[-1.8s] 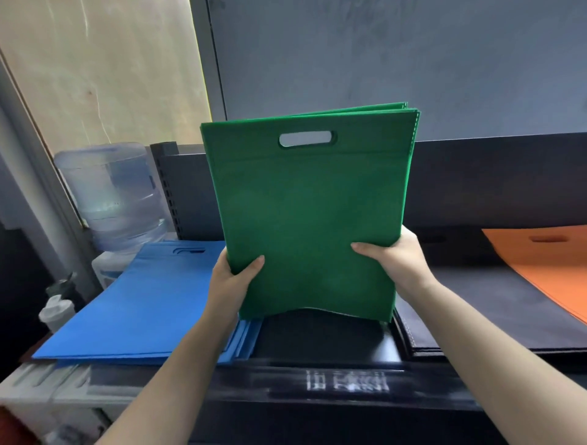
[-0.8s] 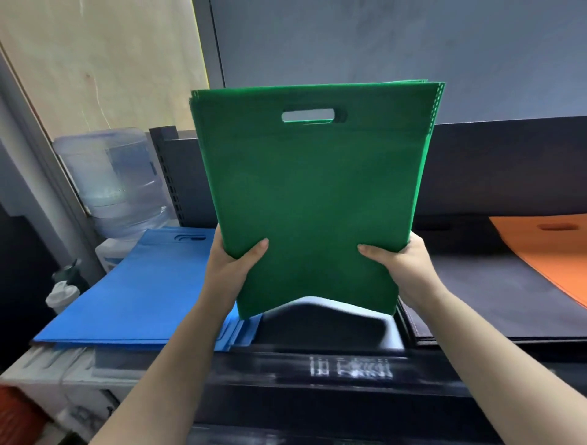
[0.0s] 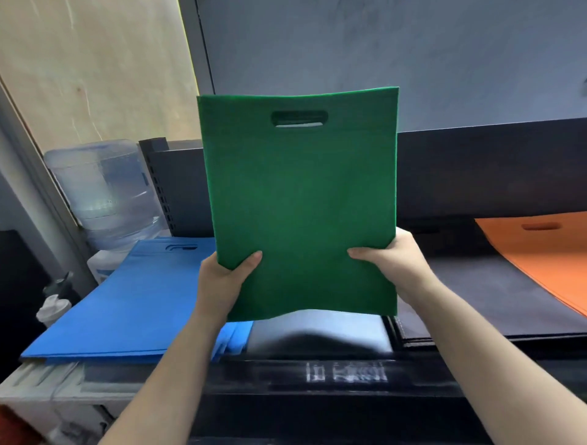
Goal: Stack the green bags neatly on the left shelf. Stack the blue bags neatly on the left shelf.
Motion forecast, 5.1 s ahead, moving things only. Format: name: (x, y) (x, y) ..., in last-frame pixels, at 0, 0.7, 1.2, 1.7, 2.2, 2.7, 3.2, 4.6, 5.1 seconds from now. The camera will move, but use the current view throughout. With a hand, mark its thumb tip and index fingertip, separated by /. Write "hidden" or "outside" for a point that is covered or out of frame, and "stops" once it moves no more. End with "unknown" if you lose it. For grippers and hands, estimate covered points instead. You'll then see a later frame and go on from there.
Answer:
stack of green bags: (303, 204) (313, 285) (307, 286) (307, 287) (309, 285) (311, 282) (298, 285) stops
stack of blue bags: (147, 295) (147, 295) (147, 295) (147, 295) (147, 295) (147, 295) (147, 295) (124, 296) (127, 293)
left hand: (259, 253)/(251, 249) (266, 289)/(249, 286) (253, 300)/(249, 286) (256, 300)/(250, 288) (252, 295)/(236, 279) (246, 318)/(231, 294) (197, 309)/(192, 291) (165, 329)/(160, 325) (160, 314)/(152, 312)
right hand: (348, 255)/(351, 234) (350, 291)/(365, 271) (346, 301)/(366, 271) (347, 304)/(364, 275) (350, 303)/(361, 267) (331, 341)/(329, 303) (242, 324)/(249, 305) (203, 350)/(233, 309) (205, 352)/(226, 317)

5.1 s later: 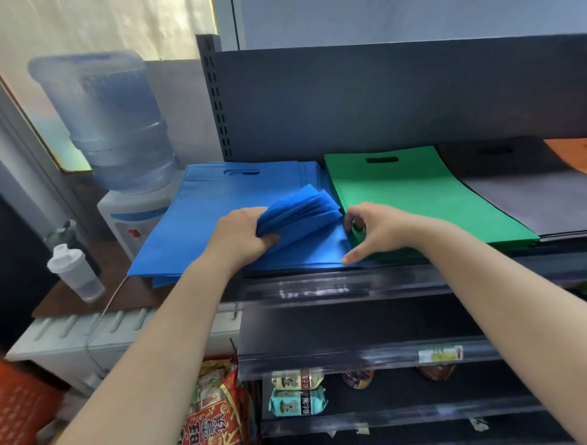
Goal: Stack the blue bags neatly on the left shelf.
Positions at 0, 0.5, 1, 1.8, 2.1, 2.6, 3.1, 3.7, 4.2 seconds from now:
stack of blue bags: (234, 211) (235, 210) (228, 209) (255, 207) (274, 212) (277, 215) (272, 197) (239, 79) (242, 74)
left hand: (277, 231)/(269, 230) (284, 232)/(264, 236) (259, 223)/(249, 230) (277, 222)/(274, 228) (299, 262)/(303, 234) (218, 221)/(204, 226) (215, 218)/(205, 212) (177, 86)/(152, 63) (148, 36)/(124, 5)
right hand: (338, 263)/(343, 232) (322, 260)/(346, 233) (337, 239)/(338, 211) (367, 155)/(344, 182) (343, 200)/(356, 204) (326, 200)/(341, 202) (319, 207)/(313, 170) (298, 105)/(309, 56) (300, 82)/(315, 48)

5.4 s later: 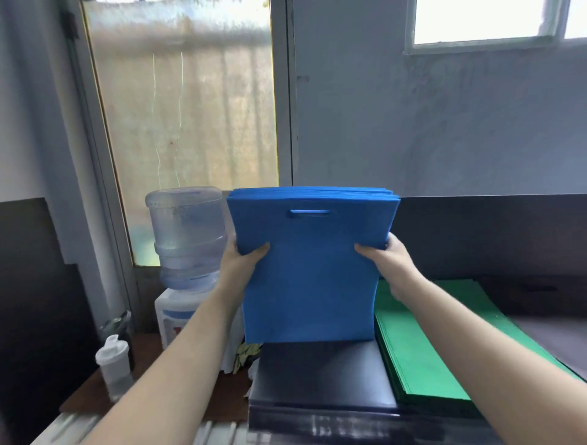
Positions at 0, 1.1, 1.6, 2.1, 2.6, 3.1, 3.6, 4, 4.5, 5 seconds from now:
stack of blue bags: (310, 268) (317, 266) (314, 270) (312, 271) (313, 274) (311, 272) (314, 263) (313, 268) (312, 262) (309, 285)
left hand: (268, 239)/(257, 230) (265, 273)/(255, 263) (269, 283)/(252, 265) (267, 206)/(227, 172) (262, 199)/(247, 187) (262, 222)/(252, 216) (261, 236)/(254, 226) (268, 268)/(257, 256) (267, 279)/(256, 268) (263, 289)/(256, 280)
right hand: (353, 243)/(360, 232) (360, 279)/(369, 263) (355, 283)/(367, 265) (351, 224)/(376, 164) (351, 221)/(375, 183) (351, 211)/(372, 196) (351, 228)/(368, 212) (349, 261)/(360, 246) (351, 275)/(361, 260) (347, 291)/(351, 284)

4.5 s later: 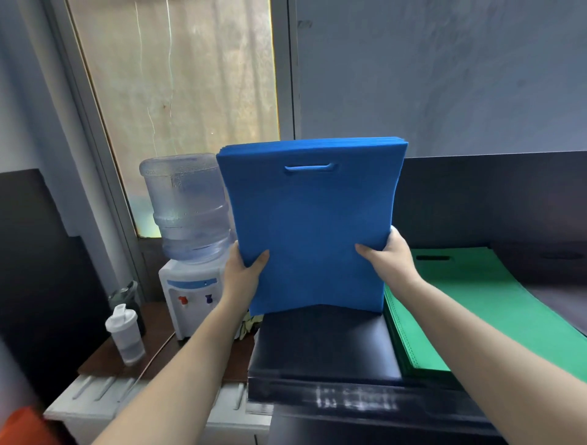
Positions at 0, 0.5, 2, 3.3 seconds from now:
stack of blue bags: (314, 229) (311, 254) (318, 305) (317, 306)
left hand: (266, 248)/(254, 237) (262, 259)/(255, 250) (274, 300)/(258, 302) (393, 350)/(389, 321)
right hand: (356, 243)/(367, 227) (351, 260)/(356, 252) (373, 325)/(380, 305) (421, 356)/(412, 325)

